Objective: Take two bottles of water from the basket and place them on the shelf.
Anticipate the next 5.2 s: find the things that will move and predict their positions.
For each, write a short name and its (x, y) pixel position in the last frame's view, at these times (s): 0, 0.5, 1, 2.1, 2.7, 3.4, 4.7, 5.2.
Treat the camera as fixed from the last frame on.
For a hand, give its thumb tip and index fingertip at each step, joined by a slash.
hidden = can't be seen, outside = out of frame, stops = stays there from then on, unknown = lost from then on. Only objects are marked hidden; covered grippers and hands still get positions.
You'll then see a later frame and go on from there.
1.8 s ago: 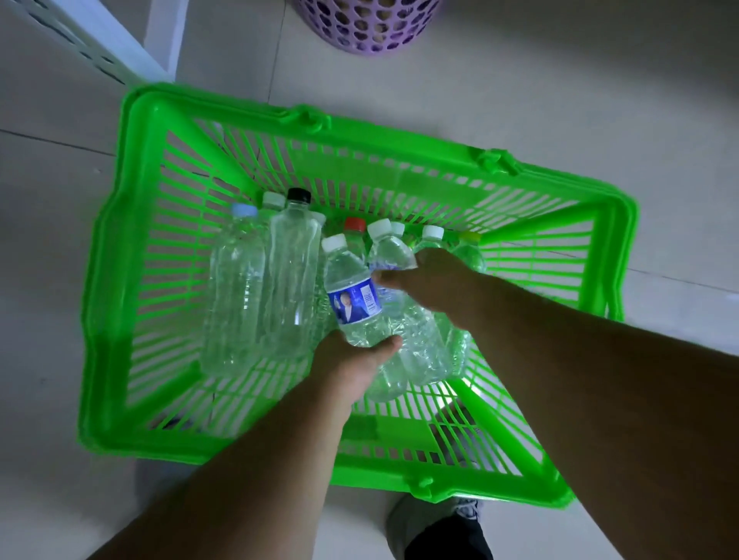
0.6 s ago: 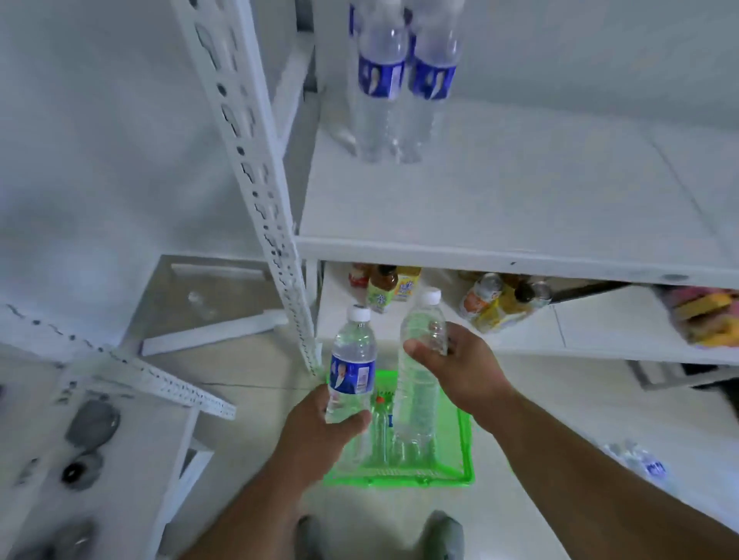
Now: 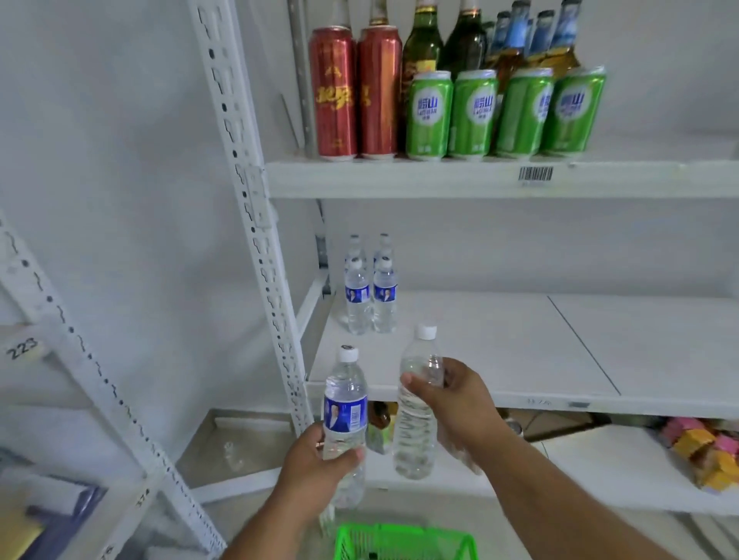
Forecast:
white-capped water bottle with blue portrait label: (345, 424) (365, 403) (350, 351) (358, 317) stops
clear white-capped water bottle: (419, 402) (425, 374) (401, 333) (388, 317) stops
left hand: (363, 459)/(352, 437) (386, 429)/(371, 411) (363, 361)/(351, 347) (367, 325)/(356, 312) (366, 323)/(353, 312) (359, 338)/(346, 322) (384, 556)/(365, 520) outside
right hand: (402, 379)/(409, 375) (415, 350)/(422, 341) (383, 309)/(392, 303) (377, 299)/(385, 290) (380, 301)/(390, 288) (380, 309)/(397, 297) (433, 550)/(444, 522) outside/(414, 556)

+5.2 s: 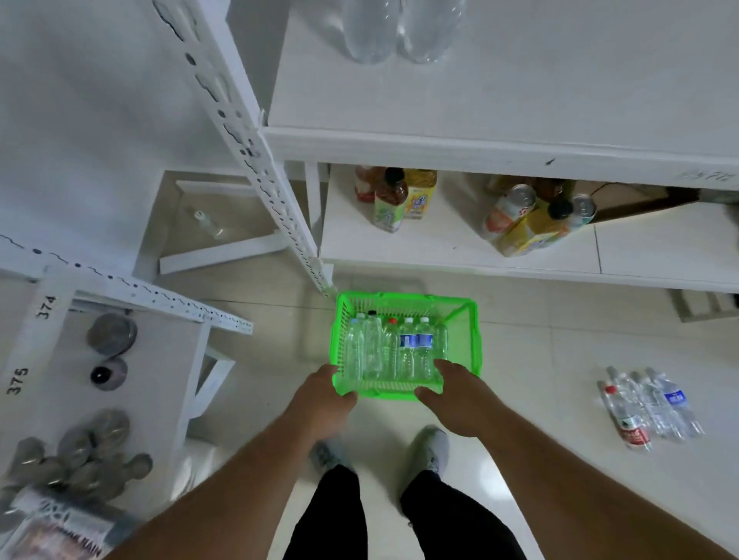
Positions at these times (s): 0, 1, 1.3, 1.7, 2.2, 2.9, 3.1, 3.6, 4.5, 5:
clear blue-capped water bottle: (356, 345) (356, 345) (364, 342) (366, 344) (365, 337) (288, 455) (307, 469) (469, 241) outside outside
clear black-capped water bottle: (372, 343) (372, 343) (379, 340) (382, 341) (395, 328) outside hidden hidden outside outside
left hand: (353, 393)/(335, 371) (360, 354)/(345, 347) (373, 354)/(351, 350) (375, 356)/(352, 354) (377, 360)/(365, 352) (348, 433)/(317, 374) (360, 430)/(315, 365) (459, 310)/(408, 227) (386, 70)/(353, 0) (383, 43)/outside
right hand: (415, 386)/(435, 356) (368, 330)/(384, 327) (372, 328)/(389, 323) (374, 331)/(385, 330) (390, 320)/(403, 317) (466, 385)/(519, 274) (579, 344)/(649, 182) outside outside outside

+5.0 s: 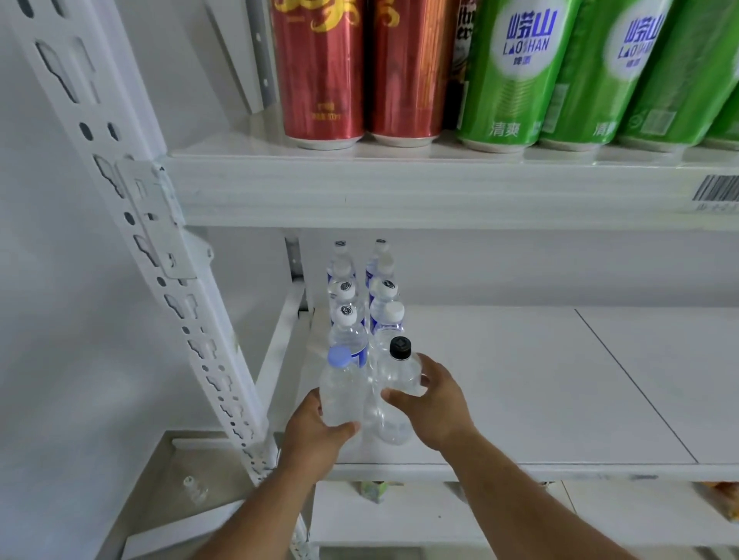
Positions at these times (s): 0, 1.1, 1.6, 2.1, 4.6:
clear blue-capped water bottle: (343, 396) (326, 372) stops
clear black-capped water bottle: (397, 390) (374, 376) stops
left hand: (359, 426)/(339, 396) (353, 452)/(325, 413) outside/(352, 549) outside outside
right hand: (384, 391)/(405, 357) (404, 429)/(437, 395) outside/(448, 559) outside outside

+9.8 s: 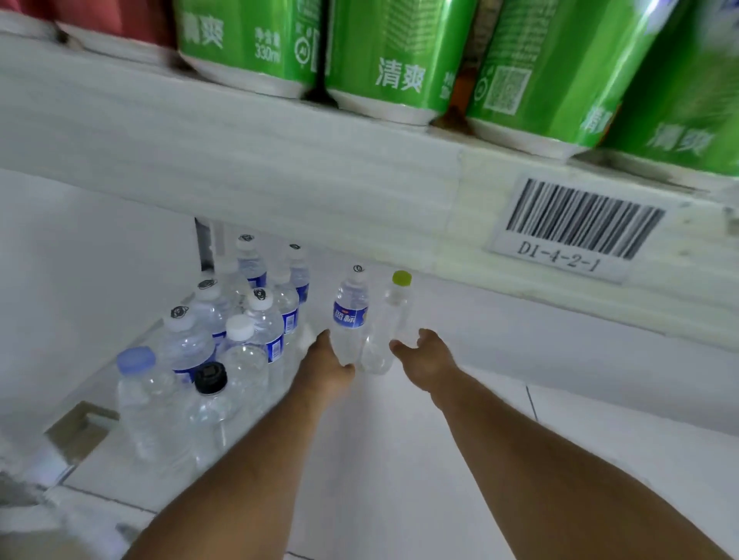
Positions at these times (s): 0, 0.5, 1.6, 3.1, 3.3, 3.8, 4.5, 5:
left hand: (357, 365)/(334, 334) (307, 488)/(327, 417) outside outside outside outside outside unknown
right hand: (390, 339)/(421, 329) (346, 498)/(390, 438) outside outside outside outside outside unknown

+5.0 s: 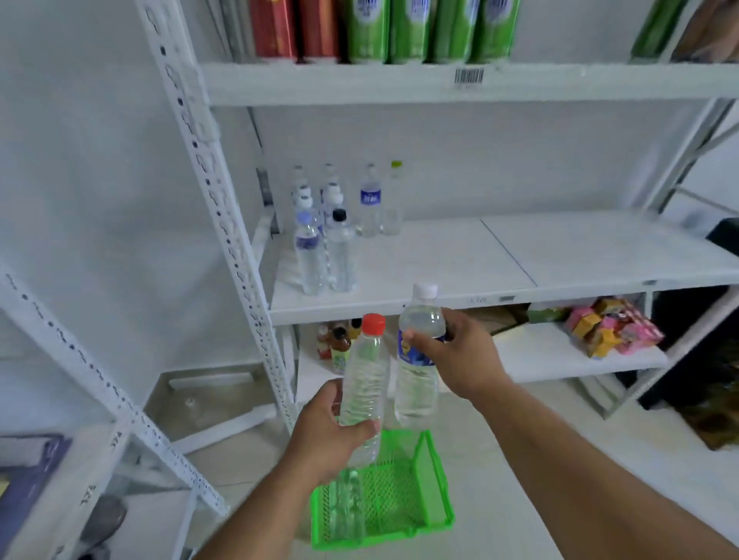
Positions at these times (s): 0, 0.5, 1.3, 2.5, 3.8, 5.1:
clear red-capped water bottle: (365, 389) (416, 330) (436, 249) (394, 200) (381, 198) (392, 192)
white-capped water bottle with dark blue label: (419, 358) (498, 294) (495, 215) (425, 176) (408, 183) (415, 191)
left hand: (375, 429)/(362, 394) (418, 367)/(405, 337) (437, 283)/(423, 260) (398, 225)/(384, 212) (390, 222)/(367, 213) (403, 311)/(392, 290)
right hand: (406, 333)/(413, 328) (465, 273)/(469, 265) (468, 209)/(469, 203) (418, 187)/(416, 184) (397, 196)/(401, 188) (421, 309)/(423, 286)

